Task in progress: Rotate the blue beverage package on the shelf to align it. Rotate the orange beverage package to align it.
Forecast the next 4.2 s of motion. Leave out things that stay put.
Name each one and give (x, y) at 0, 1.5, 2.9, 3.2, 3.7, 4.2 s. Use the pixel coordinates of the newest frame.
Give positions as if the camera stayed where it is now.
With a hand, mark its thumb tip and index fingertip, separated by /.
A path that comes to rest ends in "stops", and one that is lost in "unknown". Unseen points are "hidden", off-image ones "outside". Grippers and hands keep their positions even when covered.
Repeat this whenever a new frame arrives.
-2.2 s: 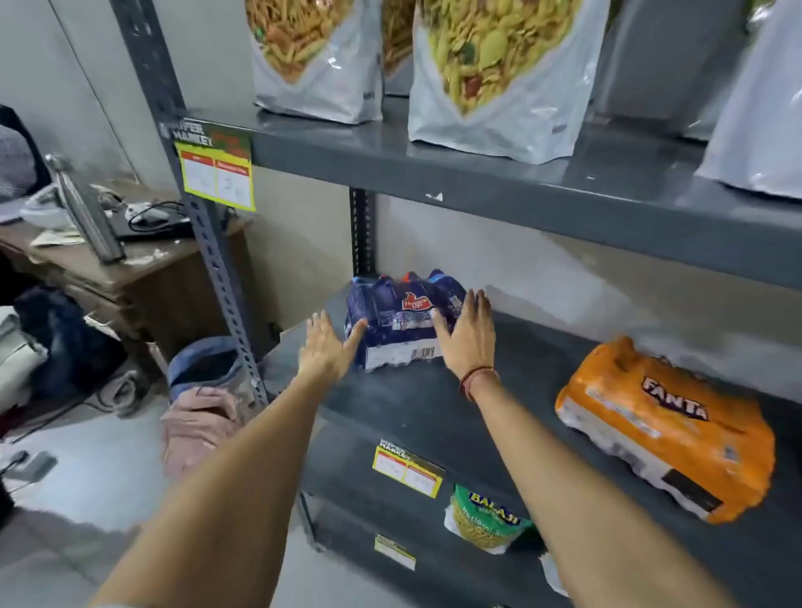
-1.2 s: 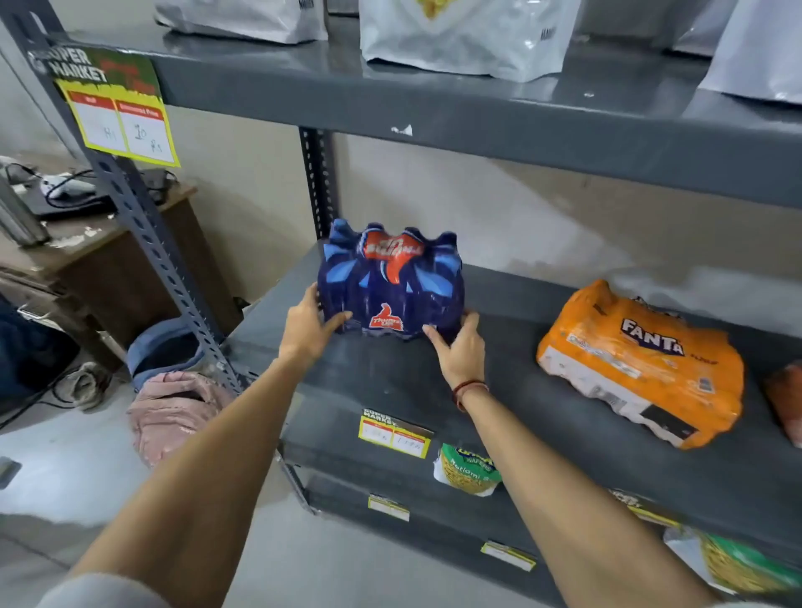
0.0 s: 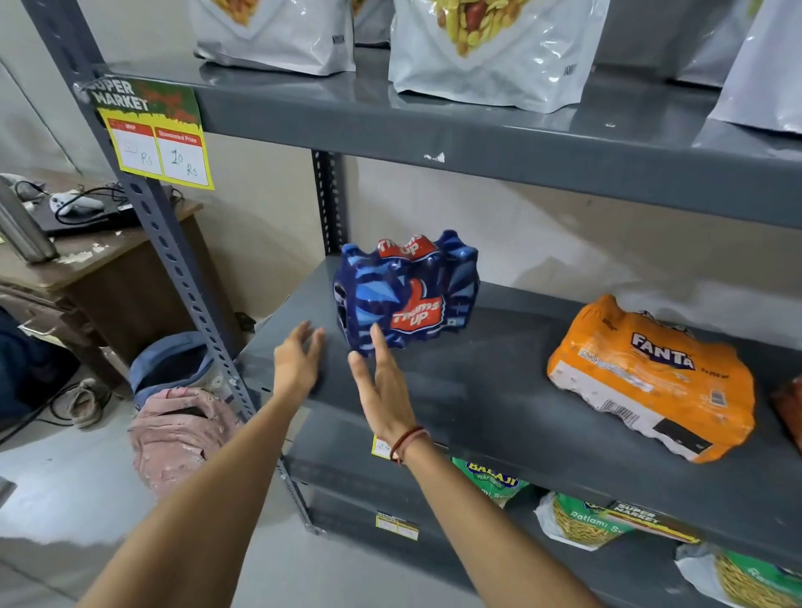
blue Thums Up bottle pack: (407, 292) (373, 337) (367, 341) stops
left hand: (322, 330)/(310, 324) (318, 360)/(305, 334) (609, 336)/(568, 325) (602, 390)/(562, 352) (611, 437)/(555, 391) (709, 479)/(623, 388)
right hand: (351, 353)/(373, 324) (407, 386)/(438, 382) (707, 383)/(705, 396) (707, 438)/(728, 400) (753, 434)/(747, 406) (776, 423)/(737, 435)

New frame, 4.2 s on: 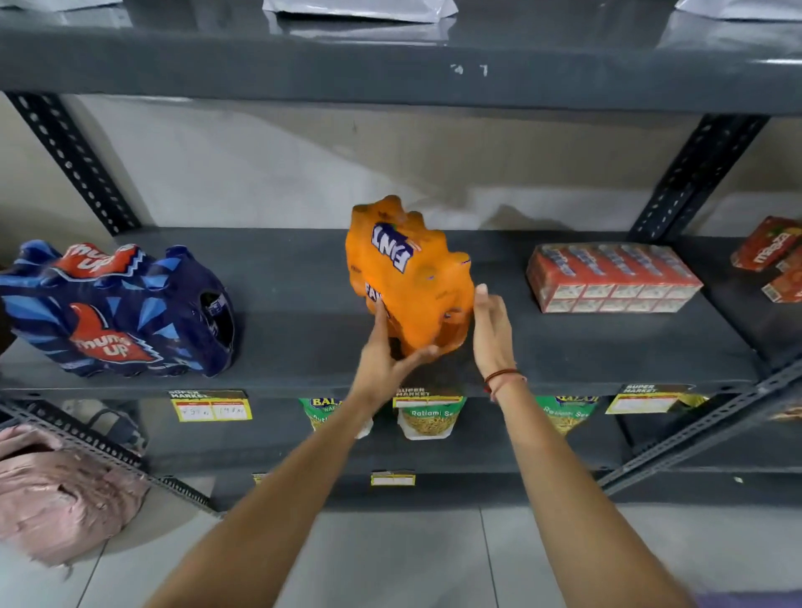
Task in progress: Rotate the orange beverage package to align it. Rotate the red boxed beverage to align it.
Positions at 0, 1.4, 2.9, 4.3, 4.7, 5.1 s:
orange Fanta bottle pack: (409, 276) (372, 300) (368, 310) stops
red Maaza carton multipack: (612, 278) (612, 278) (571, 284) (606, 306) (604, 304) (589, 291)
left hand: (439, 346)/(382, 292) (326, 335)/(303, 304) (569, 273)/(537, 265) (700, 391)/(618, 302) (599, 356)/(592, 322) (610, 339)/(566, 297)
right hand: (478, 287)/(464, 305) (418, 330)/(450, 306) (656, 262)/(698, 257) (782, 323)/(717, 326) (662, 354)/(633, 358) (697, 284)/(691, 288)

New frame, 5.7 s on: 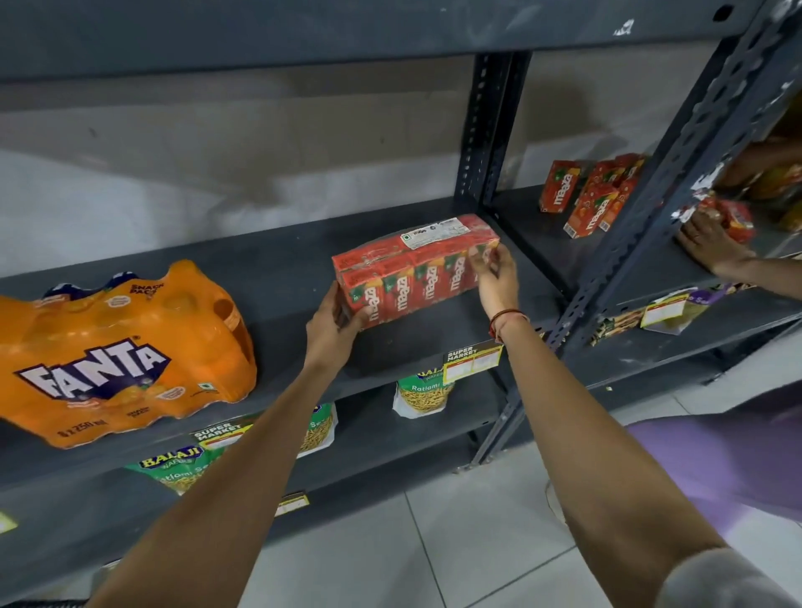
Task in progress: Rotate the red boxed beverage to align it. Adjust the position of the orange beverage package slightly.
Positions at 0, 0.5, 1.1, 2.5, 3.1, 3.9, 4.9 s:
orange Fanta bottle pack: (119, 356) (119, 356) (119, 356) (119, 356) (128, 351) (198, 337) (219, 332)
red Maaza carton multipack: (416, 270) (414, 293) (419, 296) (486, 282) stops
left hand: (372, 308)/(346, 281) (361, 338)/(337, 313) (368, 350)/(353, 336) (300, 386)/(299, 374) (101, 422)/(17, 399) (164, 402)/(106, 383) outside
right hand: (470, 249)/(489, 245) (476, 296)/(497, 285) (480, 289)/(492, 286) (374, 332)/(398, 312) (178, 378)/(230, 326) (247, 363)/(289, 316) outside

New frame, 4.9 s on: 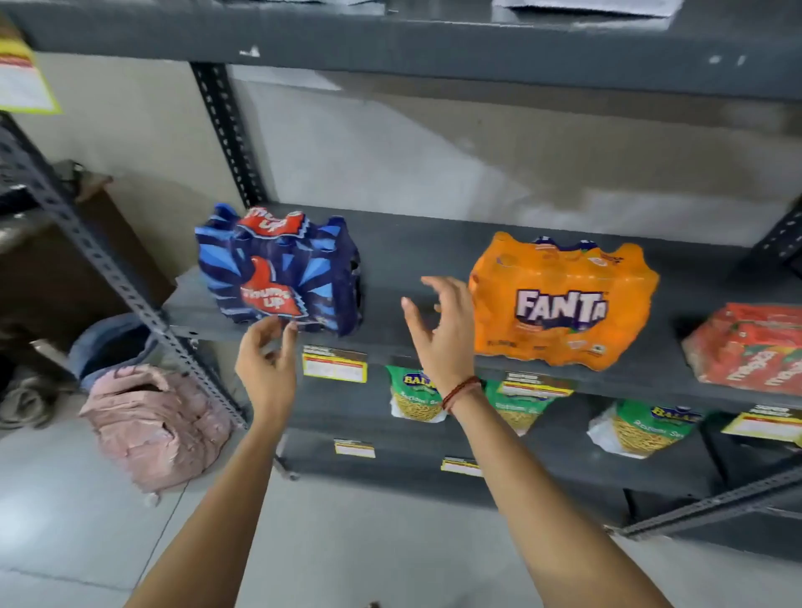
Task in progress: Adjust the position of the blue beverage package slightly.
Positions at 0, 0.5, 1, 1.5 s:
blue Thums Up bottle pack: (282, 271) (279, 268) (334, 274) (336, 274)
left hand: (291, 324)/(280, 318) (248, 305)/(225, 283) (286, 311)/(270, 293) (288, 312)/(268, 292)
right hand: (406, 299)/(420, 282) (318, 310)/(344, 285) (376, 315)/(399, 295) (377, 313)/(402, 295)

